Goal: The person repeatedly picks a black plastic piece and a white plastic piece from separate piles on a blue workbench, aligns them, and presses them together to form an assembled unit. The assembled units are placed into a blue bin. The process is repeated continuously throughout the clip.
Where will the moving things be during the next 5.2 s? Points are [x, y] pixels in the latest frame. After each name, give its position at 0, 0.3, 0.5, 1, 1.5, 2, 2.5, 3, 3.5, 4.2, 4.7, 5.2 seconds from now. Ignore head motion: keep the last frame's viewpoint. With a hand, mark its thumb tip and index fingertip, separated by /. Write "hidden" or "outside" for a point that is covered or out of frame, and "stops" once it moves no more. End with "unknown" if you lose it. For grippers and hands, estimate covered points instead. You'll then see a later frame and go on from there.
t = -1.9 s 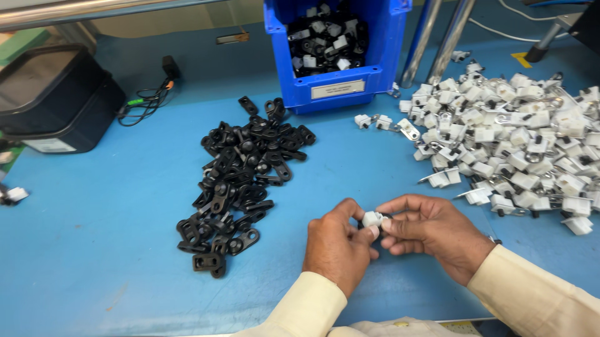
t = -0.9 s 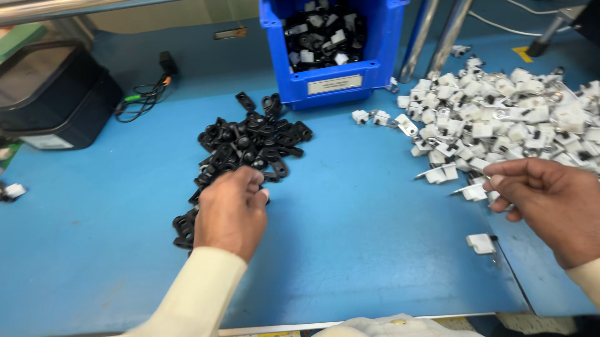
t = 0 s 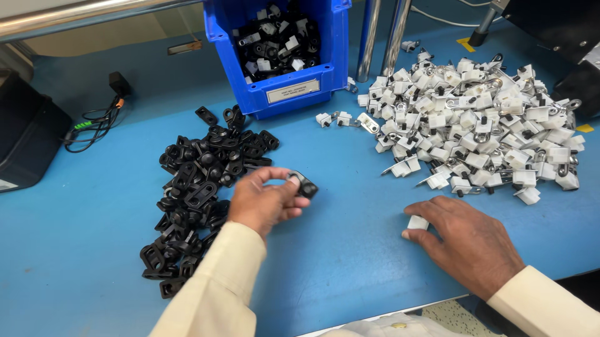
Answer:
black plastic piece: [303, 185] [328, 197] [342, 224] [347, 229] [375, 229] [370, 228] [372, 229] [361, 222] [370, 232] [368, 230] [367, 228] [348, 216]
white plastic piece with metal tab: [418, 223] [395, 217] [400, 214] [397, 212] [380, 214] [376, 214] [374, 220] [370, 214] [369, 213] [368, 213] [366, 212] [355, 211]
left hand: [293, 182]/[292, 177] [322, 209]/[317, 202] [347, 243]/[338, 223] [337, 227]/[331, 219] [366, 222]/[356, 222] [353, 223]/[354, 228] [353, 210]/[353, 216] [381, 232]/[362, 245] [366, 222]/[364, 240] [370, 217]/[366, 238] [372, 224]/[367, 234] [362, 223]/[346, 211]
right hand: [406, 234]/[409, 213] [388, 224]/[390, 204] [395, 223]/[397, 197] [391, 221]/[395, 199] [378, 221]/[382, 202] [374, 224]/[374, 199] [373, 230]/[368, 212] [370, 219]/[366, 205] [367, 217]/[363, 207] [368, 212]/[367, 214] [362, 208]/[371, 212] [365, 203]/[373, 227]

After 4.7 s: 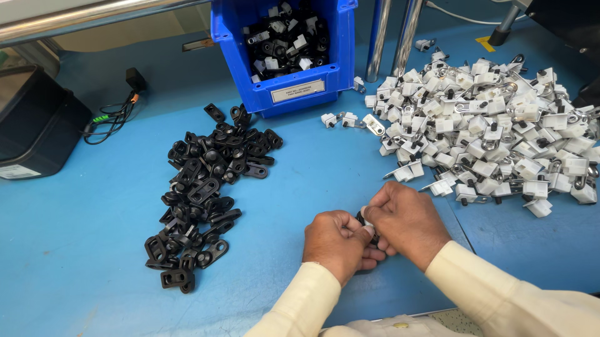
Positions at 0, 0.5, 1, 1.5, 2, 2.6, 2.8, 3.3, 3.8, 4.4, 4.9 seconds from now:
black plastic piece: [368, 230] [350, 217] [360, 226] [348, 210] [353, 212] [358, 231] [361, 214] [365, 200] [369, 218] [362, 211] [363, 214]
white plastic piece with metal tab: [367, 215] [356, 214] [364, 222] [350, 207] [353, 208] [371, 228] [363, 210] [368, 202] [369, 210] stops
left hand: [374, 227]/[368, 237] [363, 226]/[348, 212] [368, 231]/[359, 217] [355, 218]/[349, 193] [360, 215]/[348, 198] [368, 227]/[360, 225] [352, 206]/[363, 218] [363, 202]/[362, 216] [362, 207]/[364, 220] [366, 210]/[357, 224] [370, 215]/[359, 225]
right hand: [365, 210]/[374, 214] [368, 206]/[375, 230] [373, 214]/[375, 229] [374, 215]/[371, 218] [373, 204]/[366, 220] [370, 219]/[370, 216] [378, 187]/[375, 194] [375, 200]/[371, 216] [377, 200]/[374, 220] [376, 197]/[372, 222] [376, 188]/[374, 216]

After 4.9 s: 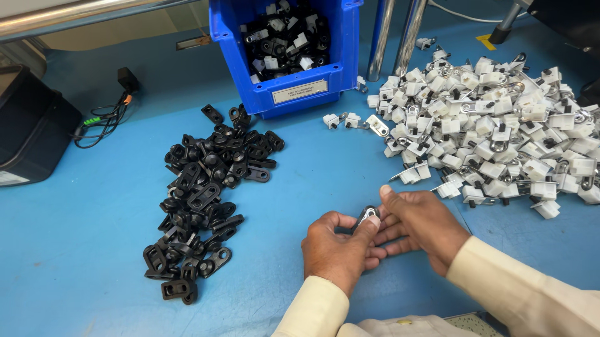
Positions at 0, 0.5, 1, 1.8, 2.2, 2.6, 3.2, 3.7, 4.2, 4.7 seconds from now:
black plastic piece: [367, 216] [369, 220] [372, 222] [323, 140] hidden hidden hidden hidden hidden hidden
white plastic piece with metal tab: [370, 216] [373, 222] [372, 223] [333, 133] hidden hidden hidden hidden hidden hidden
black plastic piece: hidden hidden hidden hidden hidden hidden [319, 193] [337, 230] [327, 237] [364, 232]
white plastic piece with metal tab: [414, 173] [414, 173] [414, 173] [414, 173] [418, 169] [400, 208] [375, 205] [375, 202] [377, 202] [366, 213]
left hand: [374, 218]/[363, 228] [372, 220]/[364, 230] [364, 213]/[362, 228] [351, 254]/[339, 237] [241, 221]/[243, 215] [248, 178]/[245, 156] [309, 203]/[312, 204] [334, 236]/[317, 242] [327, 233]/[314, 229] [356, 223]/[343, 224]
right hand: [379, 189]/[377, 218] [383, 217]/[372, 202] [385, 229]/[373, 199] [352, 126]/[344, 125] [399, 171]/[393, 157] [415, 208]/[409, 178] [372, 212]/[363, 185] [372, 212]/[372, 182] [374, 214]/[373, 192] [365, 223]/[370, 205]

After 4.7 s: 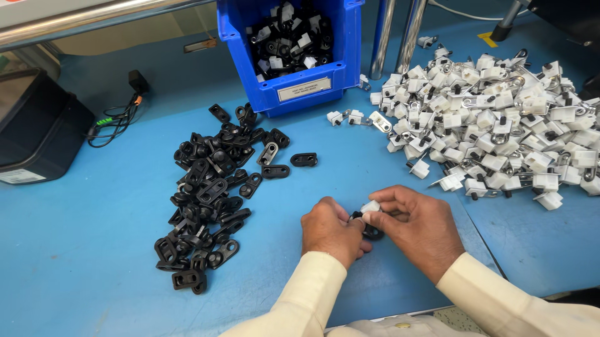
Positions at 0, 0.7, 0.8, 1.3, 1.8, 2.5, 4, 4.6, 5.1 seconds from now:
black plastic piece: [368, 227] [361, 231] [360, 232] [363, 233] [359, 227] [360, 234] [360, 239] stops
white plastic piece with metal tab: [370, 209] [361, 221] [361, 224] [361, 214] [358, 212] [356, 220] stops
left hand: [360, 218]/[348, 219] [345, 219]/[349, 229] [345, 219]/[349, 229] [354, 217]/[345, 226] [366, 229]/[349, 240] [352, 235]/[334, 238] [352, 236]/[347, 248] [350, 236]/[350, 250] [352, 237]/[351, 252]
right hand: [369, 218]/[373, 201] [362, 230]/[360, 212] [364, 234]/[359, 216] [358, 223]/[358, 206] [360, 218]/[357, 206] [354, 229]/[351, 210] [351, 230]/[347, 212] [349, 225]/[347, 213] [352, 223]/[354, 218]

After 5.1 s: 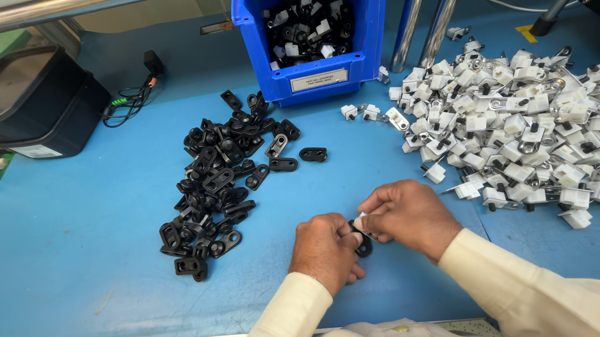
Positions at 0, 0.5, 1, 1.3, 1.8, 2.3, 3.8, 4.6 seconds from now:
black plastic piece: [362, 241] [362, 239] [358, 238] [355, 230] [358, 234] [357, 220] [350, 224] [355, 231]
white plastic piece with metal tab: [362, 223] [361, 222] [358, 221] [361, 224] [361, 222] [366, 217] [357, 225] [358, 235]
left hand: [357, 236]/[355, 251] [363, 234]/[361, 251] [353, 228]/[360, 240] [364, 235]/[363, 244] [361, 232]/[354, 215] [368, 232]/[357, 230] [363, 239]/[366, 249] [369, 246]/[369, 263]
right hand: [358, 222]/[361, 216] [358, 226]/[354, 217] [360, 223]/[362, 217] [358, 220]/[362, 219] [362, 224]/[360, 214] [364, 212]/[367, 213] [371, 208]/[371, 221] [367, 222]/[369, 243]

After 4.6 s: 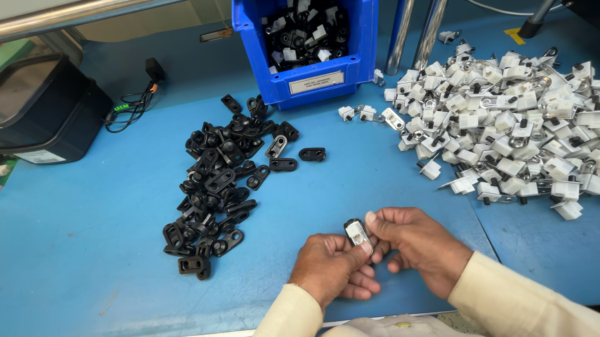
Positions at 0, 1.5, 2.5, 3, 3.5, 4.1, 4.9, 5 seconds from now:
black plastic piece: [354, 230] [358, 224] [352, 220] [363, 225] [355, 224] [341, 218] [340, 213] [342, 213]
white plastic piece with metal tab: [358, 234] [360, 228] [360, 223] [372, 221] [365, 223] [346, 213] stops
left hand: [369, 244]/[369, 261] [368, 237]/[374, 254] [364, 237]/[362, 254] [362, 232]/[356, 224] [366, 239]/[355, 218] [351, 230]/[351, 216] [354, 222]/[341, 202] [353, 216]/[337, 201]
right hand: [366, 221]/[369, 241] [372, 220]/[373, 242] [371, 216]/[371, 229] [376, 219]/[373, 213] [362, 215]/[369, 223] [359, 215]/[361, 231] [360, 210]/[356, 219] [362, 201]/[356, 217]

